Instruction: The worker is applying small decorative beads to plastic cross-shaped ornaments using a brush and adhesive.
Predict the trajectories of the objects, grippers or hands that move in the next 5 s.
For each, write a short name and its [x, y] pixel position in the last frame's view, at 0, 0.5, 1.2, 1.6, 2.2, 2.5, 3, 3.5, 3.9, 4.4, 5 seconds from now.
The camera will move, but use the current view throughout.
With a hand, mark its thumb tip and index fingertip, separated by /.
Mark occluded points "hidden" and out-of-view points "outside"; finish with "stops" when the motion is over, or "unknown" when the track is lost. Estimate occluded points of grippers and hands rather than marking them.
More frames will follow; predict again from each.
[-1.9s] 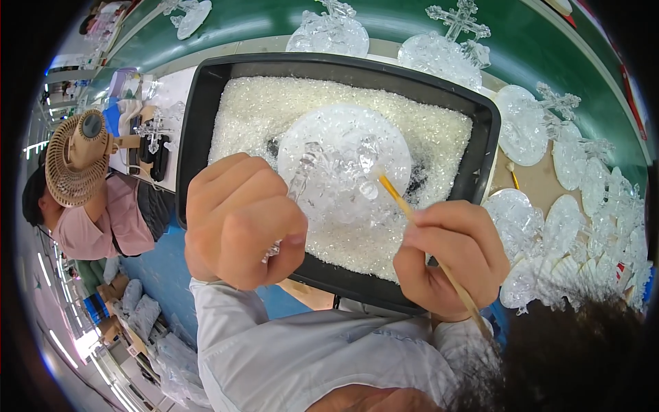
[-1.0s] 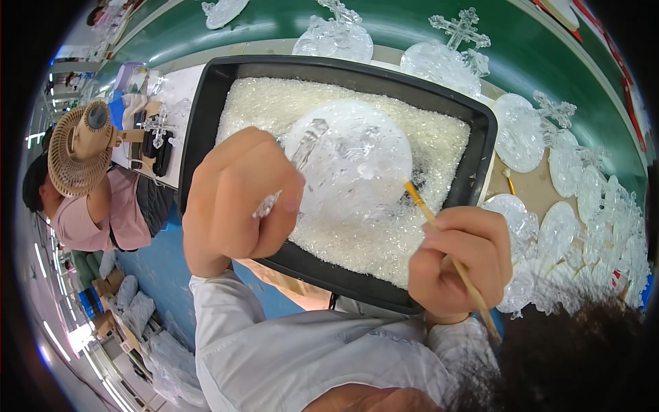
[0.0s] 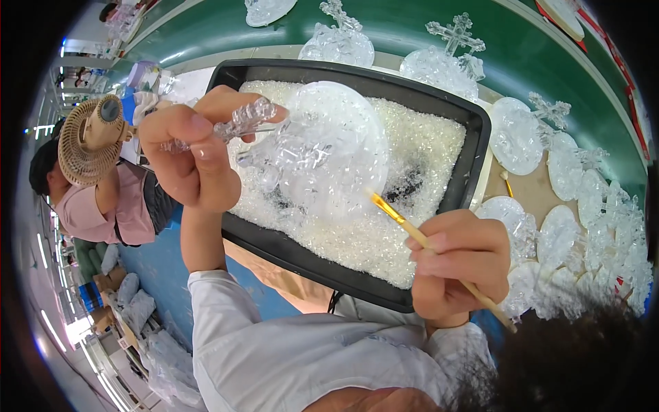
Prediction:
small wooden paintbrush: [441, 257] [434, 265] [437, 267] [422, 266] [403, 257] [391, 256] [379, 252] [372, 249] [405, 272] hidden hidden
clear cross ornament on round base: [307, 149] [315, 158] [308, 163] [182, 182] [236, 169] [250, 168] [255, 168] [244, 168] [187, 173] outside outside
clear cross ornament on round base: [269, 9] [269, 9] [269, 9] [269, 9] [269, 9] [269, 9] [269, 9] [269, 9] [269, 9] [269, 9] [544, 30]
left hand: [206, 148]/[199, 119] [225, 160]/[207, 156] [250, 158]/[252, 164] [278, 114]/[281, 97] [282, 108]/[271, 96] [283, 107]/[271, 92] [288, 112]/[275, 92] [288, 116]/[282, 98] [277, 118]/[275, 98] outside [413, 1]/outside
right hand: [410, 259]/[430, 259] [402, 270]/[416, 268] [419, 289]/[427, 283] [411, 276]/[428, 271] [390, 245]/[398, 250] [377, 242]/[379, 248] [366, 241]/[368, 246] [361, 244]/[362, 244] [390, 260]/[399, 261] unknown

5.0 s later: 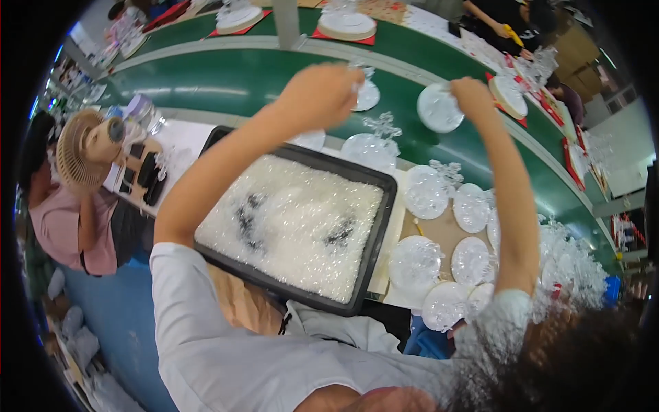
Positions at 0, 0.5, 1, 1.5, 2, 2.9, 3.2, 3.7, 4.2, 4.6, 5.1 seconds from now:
small wooden paintbrush: hidden [367, 175] [336, 189] [341, 205] [345, 206] [314, 263] [319, 260] [323, 264] [322, 272] [350, 250] [356, 218]
clear cross ornament on round base: [364, 91] [502, 173] stops
clear cross ornament on round base: [442, 106] [317, 189] [309, 204] [305, 212] [308, 206] [270, 190] [267, 182] [259, 183] [254, 194] [285, 208] [298, 201]
left hand: [348, 100]/[354, 87] [273, 233]/[287, 204] [277, 231]/[278, 186] [280, 238]/[266, 196] [265, 221]/[260, 195] [208, 168]/[237, 153] [210, 179]/[236, 160] [198, 168]/[240, 156] [222, 167]/[250, 141] [226, 170]/[233, 136] [320, 217]/[319, 168]
right hand: [457, 92]/[456, 91] [342, 177]/[339, 173] [321, 201]/[312, 185] [313, 235]/[315, 212] [313, 201]/[306, 175] [302, 234]/[315, 231] [305, 227]/[324, 236] [304, 231]/[324, 245] [307, 238]/[328, 248] [320, 223]/[314, 200] [319, 178]/[318, 134]

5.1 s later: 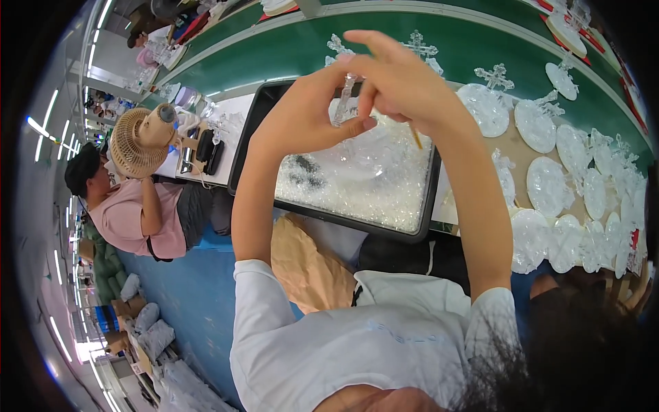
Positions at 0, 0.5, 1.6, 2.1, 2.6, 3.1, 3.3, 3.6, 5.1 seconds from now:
small wooden paintbrush: [407, 118] [428, 159] [397, 176] [387, 176] [384, 178] [382, 179] [414, 183] [401, 183] [411, 182]
clear cross ornament on round base: [355, 134] [335, 130] [339, 121] [342, 123] [347, 125] [351, 128] [348, 128] [346, 126] [337, 127]
left hand: [369, 125]/[359, 79] [326, 93]/[310, 79] [322, 94]/[312, 77] [322, 99]/[310, 76] [329, 103]/[317, 80] [326, 106]/[321, 84] [322, 107]/[317, 88] [325, 111]/[317, 83] [308, 102]/[297, 81]
right hand: [353, 74]/[349, 48] [497, 157]/[441, 132] [392, 177]/[391, 165] [385, 178]/[382, 167] [379, 177]/[378, 167] [374, 189]/[372, 173] [399, 194]/[405, 174] [387, 187]/[389, 171] [397, 181]/[401, 170]

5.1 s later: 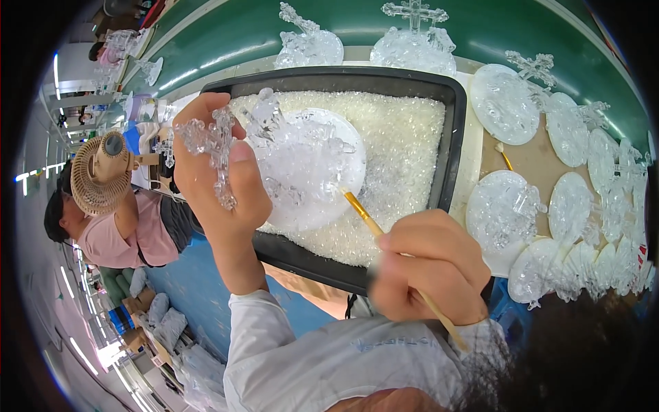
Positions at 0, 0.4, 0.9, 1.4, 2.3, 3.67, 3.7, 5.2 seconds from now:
small wooden paintbrush: [404, 266] [401, 256] [430, 253] [427, 226] [430, 235] [428, 255] [429, 260] [425, 271]
clear cross ornament on round base: [293, 165] [292, 167] [291, 157] [301, 163] [307, 176] [311, 183] [311, 182] [308, 174]
left hand: [241, 138]/[224, 99] [247, 156]/[216, 108] [294, 174]/[265, 124] [274, 177]/[258, 143] [292, 187]/[280, 156] [306, 190]/[293, 165] [306, 189]/[291, 164] [277, 217]/[256, 175]
right hand: [385, 255]/[390, 255] [383, 252]/[389, 245] [410, 276]/[431, 269] [403, 229]/[423, 217] [400, 217]/[412, 213] [408, 240]/[419, 242] [407, 240]/[418, 242] [405, 264]/[411, 264]

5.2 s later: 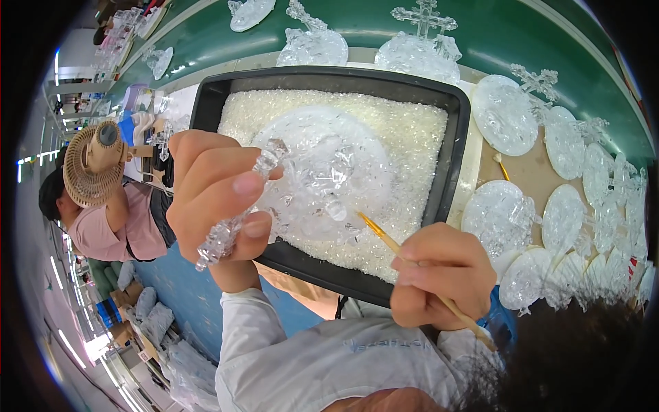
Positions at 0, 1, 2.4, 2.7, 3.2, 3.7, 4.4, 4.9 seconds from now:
small wooden paintbrush: [424, 278] [435, 267] [446, 251] [441, 254] [435, 251] hidden [498, 62] [384, 108]
clear cross ornament on round base: [314, 177] [488, 201] [282, 239] [281, 242] [287, 238] [286, 4] outside [521, 7]
clear cross ornament on round base: [250, 12] [250, 12] [250, 12] [250, 12] [250, 12] [250, 12] [490, 9] [399, 153]
left hand: [281, 220]/[261, 176] [250, 226]/[230, 164] [237, 280]/[223, 233] [261, 277]/[244, 257] [281, 278]/[279, 271] outside outside [317, 171]/[322, 120]
right hand: [404, 270]/[411, 270] [395, 257]/[421, 250] [442, 250]/[460, 245] [426, 258]/[447, 251] [410, 252]/[432, 247] unknown

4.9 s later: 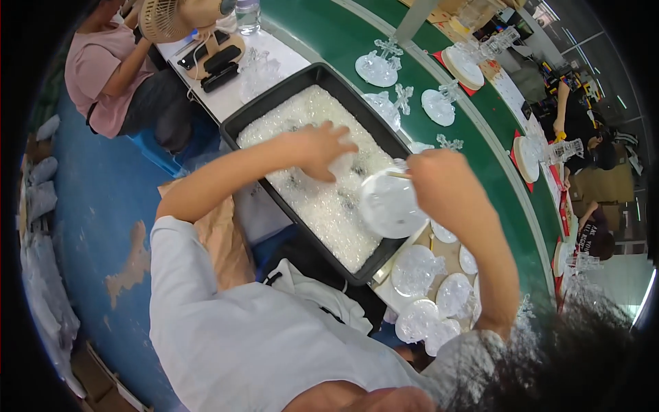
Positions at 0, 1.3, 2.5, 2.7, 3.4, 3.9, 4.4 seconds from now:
small wooden paintbrush: [417, 177] hidden [378, 243] [353, 241] [347, 242] [394, 67] hidden
clear cross ornament on round base: [396, 201] [367, 202] [359, 180] [346, 174] [325, 168] [350, 41] [278, 43]
left hand: [327, 179]/[352, 153] [318, 208]/[324, 180] [350, 134]/[360, 133] [343, 126]/[360, 131] [343, 112]/[343, 118] [315, 111]/[322, 114] [326, 129]/[330, 126]
right hand: [429, 176]/[425, 174] [377, 209]/[383, 186] [384, 208]/[376, 208] [365, 208]/[355, 203] [360, 202]/[350, 199] [364, 35]/[370, 53] [299, 33]/[305, 31]

